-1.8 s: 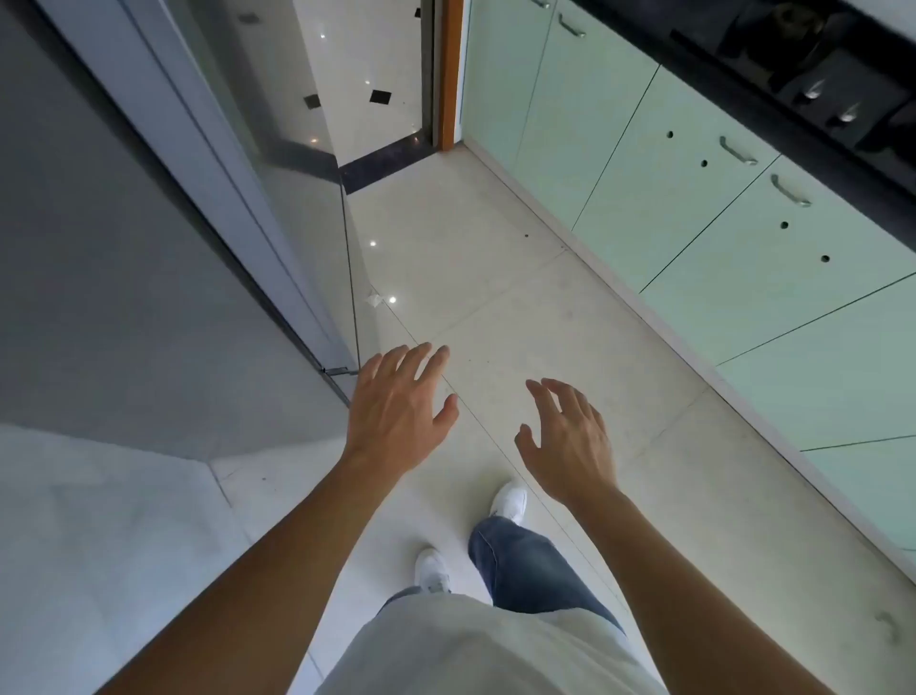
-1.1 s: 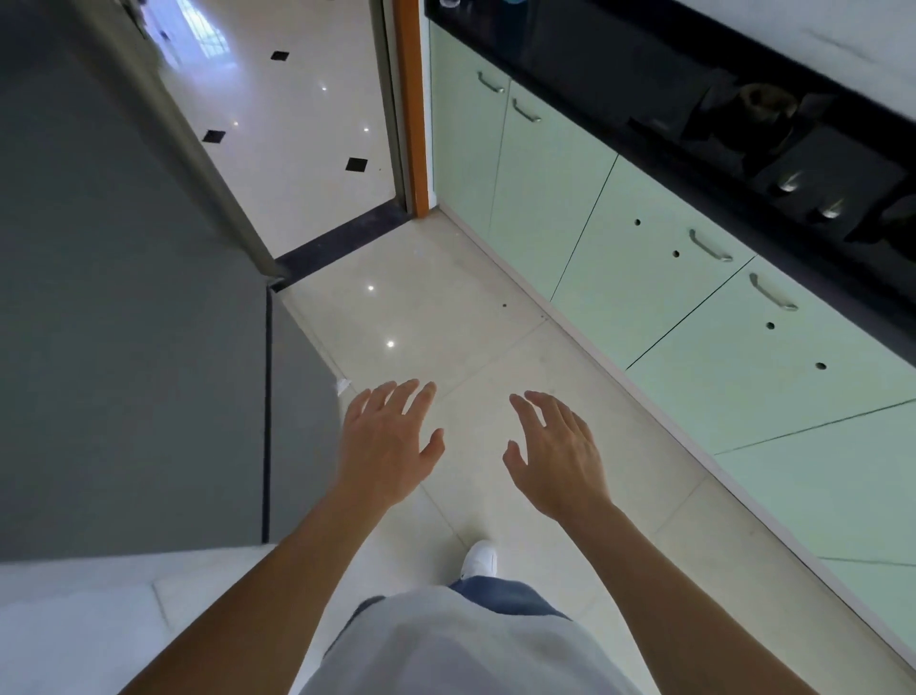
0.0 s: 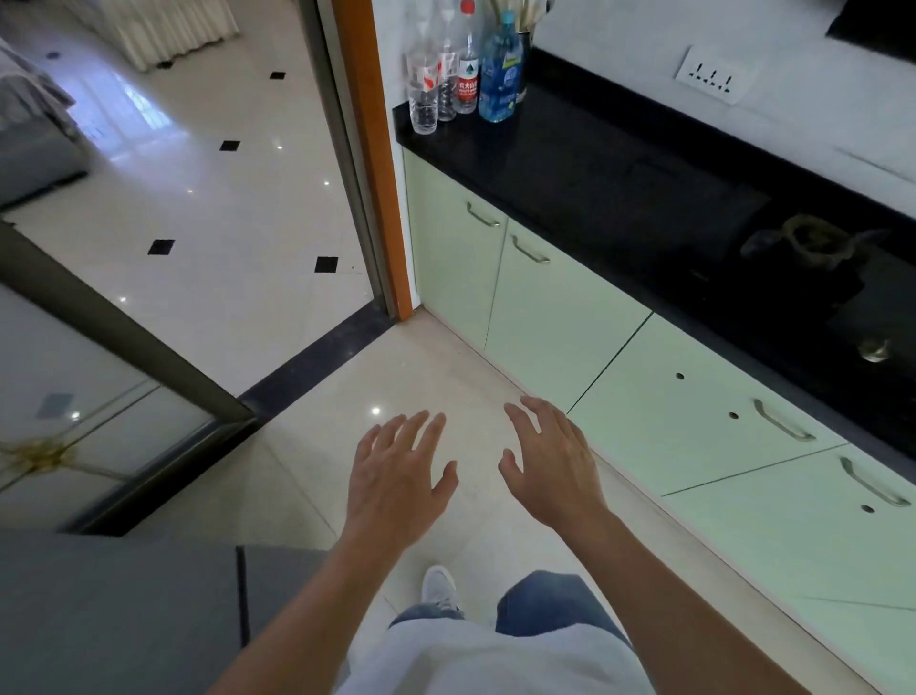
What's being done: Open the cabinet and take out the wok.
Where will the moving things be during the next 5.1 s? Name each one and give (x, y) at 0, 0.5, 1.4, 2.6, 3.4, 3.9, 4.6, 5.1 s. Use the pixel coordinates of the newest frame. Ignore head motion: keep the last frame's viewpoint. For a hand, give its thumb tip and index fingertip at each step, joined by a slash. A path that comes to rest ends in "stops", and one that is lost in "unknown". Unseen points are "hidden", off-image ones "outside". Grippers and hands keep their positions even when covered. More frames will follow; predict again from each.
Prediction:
light green cabinet door: (455, 249) (455, 249) (455, 249) (465, 265) (433, 246) (399, 247) (394, 246) (372, 246)
light green cabinet door: (558, 315) (558, 315) (558, 315) (556, 322) (562, 340) (558, 375) (566, 375) (584, 403)
left hand: (456, 466)/(437, 423) (455, 317)/(443, 290) (495, 221)/(494, 212) (482, 231)/(492, 219) (423, 261)/(436, 243) (378, 238)/(373, 231) (396, 278)/(414, 257) (352, 255)/(356, 239)
right hand: (511, 460)/(516, 418) (498, 347)/(504, 318) (525, 258)/(539, 244) (499, 249)/(517, 245) (466, 300)/(485, 299) (483, 354)/(506, 369) (479, 353)/(516, 334) (506, 392)/(545, 378)

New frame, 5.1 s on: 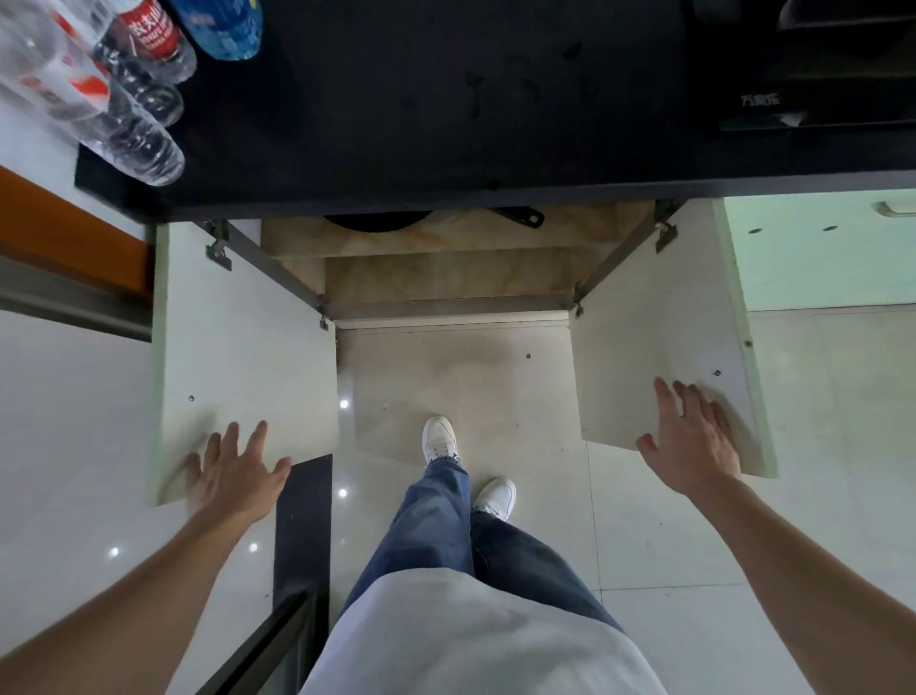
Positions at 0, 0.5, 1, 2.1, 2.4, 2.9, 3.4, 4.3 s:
black wok with long handle: (378, 219) (378, 219) (378, 219) (413, 215) (418, 220) (418, 218) (422, 221) (469, 323)
light green cabinet door: (667, 337) (657, 358) stops
left hand: (285, 456)/(257, 420) (401, 374)/(383, 339) (477, 268)/(475, 228) (455, 294)/(444, 275) (469, 285)/(472, 289) (467, 290)/(467, 282) (460, 291)/(467, 286) (493, 458)/(500, 446)
right hand: (644, 437)/(666, 381) (584, 389)/(599, 340) (519, 273)/(534, 233) (464, 312)/(473, 306) (462, 331)/(466, 323) (446, 317)/(447, 318) (445, 307)/(452, 326) (468, 481)/(465, 516)

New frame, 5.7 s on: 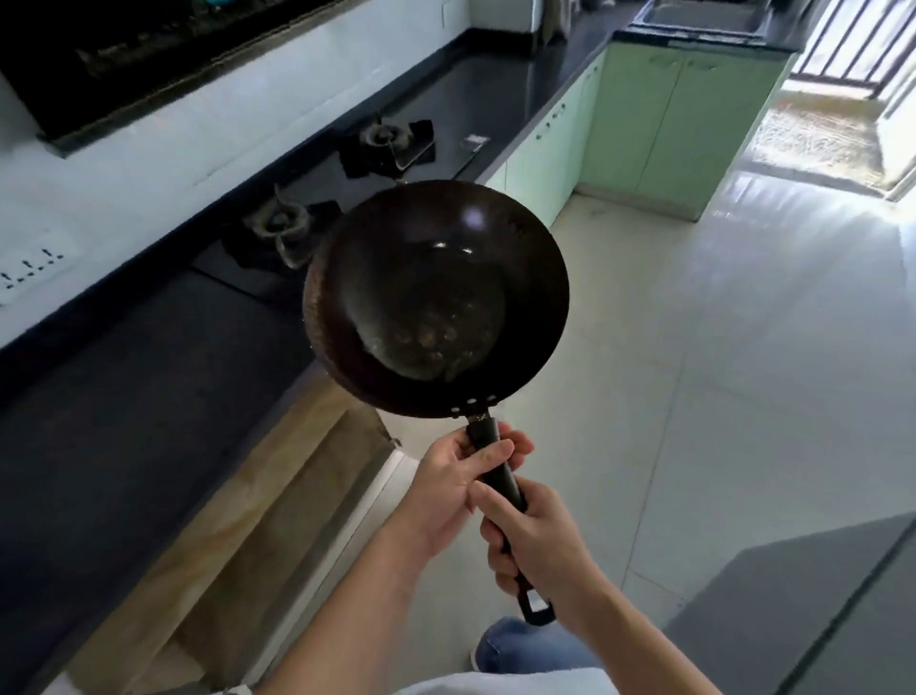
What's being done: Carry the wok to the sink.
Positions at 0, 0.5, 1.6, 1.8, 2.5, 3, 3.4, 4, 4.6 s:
black wok with long handle: (437, 298) (618, 230) (764, 71) (767, 66) (771, 11) outside outside outside outside
left hand: (510, 447)/(510, 432) (655, 363)/(652, 363) (764, 157)/(764, 163) (769, 141)/(768, 147) (787, 68)/(785, 70) (736, 32)/(733, 38) (725, 15)/(724, 20) outside/(728, 3) (716, 7)/(716, 12)
right hand: (472, 492)/(485, 514) (616, 393)/(621, 413) (735, 165)/(733, 175) (744, 146)/(742, 156) (770, 75)/(772, 85) (721, 36)/(723, 43) (713, 16)/(715, 21) outside/(727, 1) outside/(709, 7)

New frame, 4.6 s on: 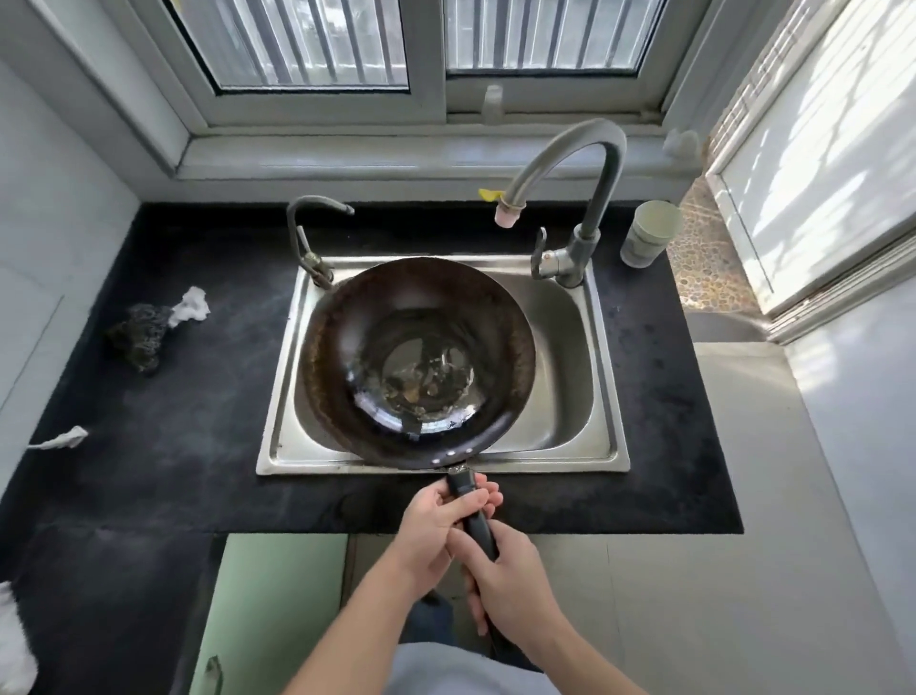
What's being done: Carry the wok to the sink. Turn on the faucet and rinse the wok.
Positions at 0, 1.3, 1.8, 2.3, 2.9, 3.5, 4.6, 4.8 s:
black wok with long handle: (419, 363) (422, 346) (416, 345) (424, 345) (435, 345) (435, 343) (431, 345) (424, 347)
left hand: (483, 500)/(487, 487) (458, 499)/(465, 503) (453, 498)/(462, 503) (453, 494)/(459, 501) (452, 481)/(460, 490) (453, 482)/(456, 489) (455, 485)/(459, 504) (451, 485)/(454, 509)
right hand: (451, 534)/(465, 568) (429, 518)/(426, 510) (432, 517)/(444, 521) (520, 378)/(526, 363) (528, 278)/(544, 229) (533, 288)/(534, 232) (550, 358)/(552, 320) (498, 427)/(502, 433)

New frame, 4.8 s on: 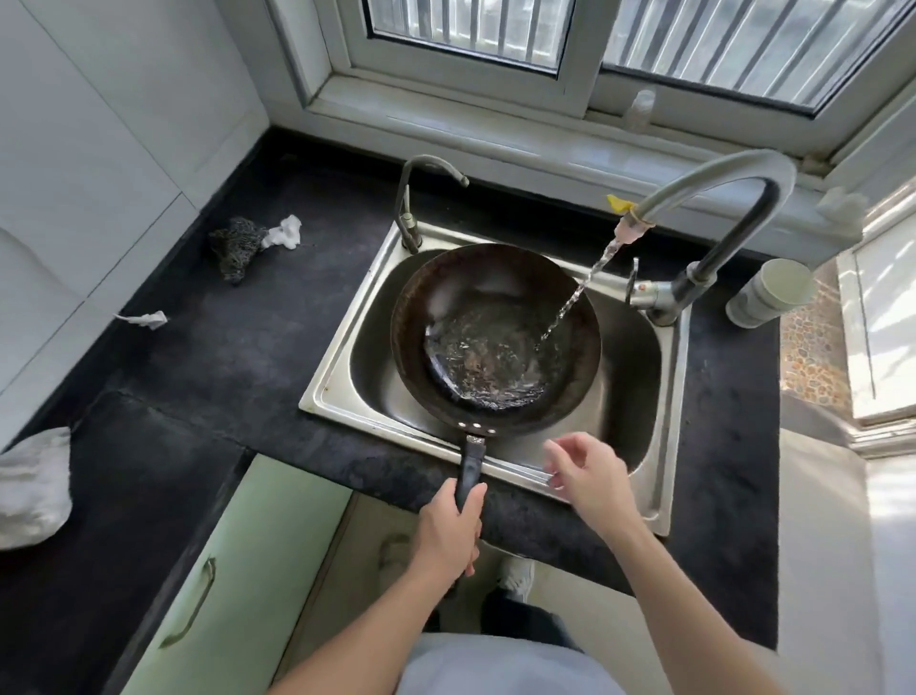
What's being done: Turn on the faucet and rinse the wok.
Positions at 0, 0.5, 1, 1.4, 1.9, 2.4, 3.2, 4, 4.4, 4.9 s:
black wok with long handle: (495, 340) (483, 339) (480, 346) (482, 350) (489, 328) (499, 327) (509, 348) (499, 358) (505, 325) (495, 322)
left hand: (480, 485)/(476, 510) (474, 493)/(467, 502) (469, 514)/(462, 547) (461, 524)/(449, 558) (470, 516)/(462, 552) (482, 512)/(473, 555) (473, 541)/(459, 577) (463, 547)/(451, 579) (481, 519)/(473, 553) (478, 514)/(467, 552)
right hand: (546, 444)/(547, 452) (447, 462)/(474, 495) (443, 466)/(439, 494) (422, 469)/(434, 478) (426, 458)/(446, 466) (436, 455)/(456, 464) (438, 476)/(454, 488) (435, 459)/(449, 486) (438, 430)/(457, 457) (432, 449)/(454, 461)

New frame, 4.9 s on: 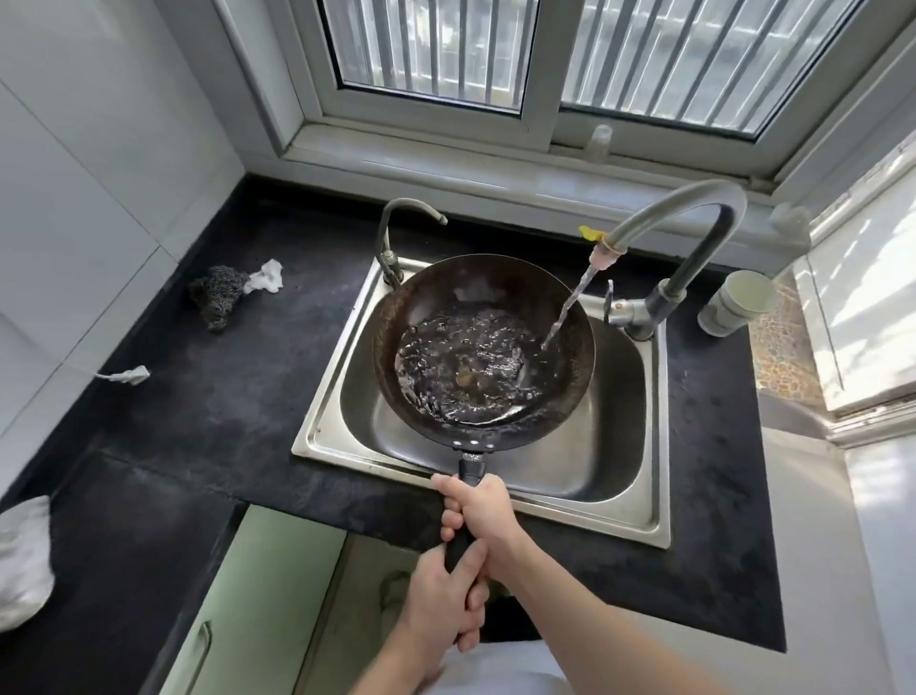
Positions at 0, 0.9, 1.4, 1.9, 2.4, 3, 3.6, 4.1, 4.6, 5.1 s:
black wok with long handle: (484, 353) (481, 366) (497, 355) (490, 378) (481, 359) (512, 381) (490, 392) (484, 382) (451, 360) (420, 341)
left hand: (484, 546)/(477, 587) (478, 568)/(469, 608) (489, 553)/(484, 584) (475, 582)/(464, 620) (465, 561)/(457, 595) (483, 579)/(473, 616) (466, 592)/(458, 623) (467, 587)/(455, 611) (439, 573)/(425, 596) (404, 574)/(399, 570)
right hand: (432, 484)/(455, 494) (429, 509)/(445, 510) (443, 497)/(464, 498) (432, 521)/(451, 522) (421, 500)/(439, 502) (445, 517)/(465, 521) (415, 519)/(440, 528) (415, 522)/(440, 524) (384, 517)/(416, 519) (349, 515)/(374, 511)

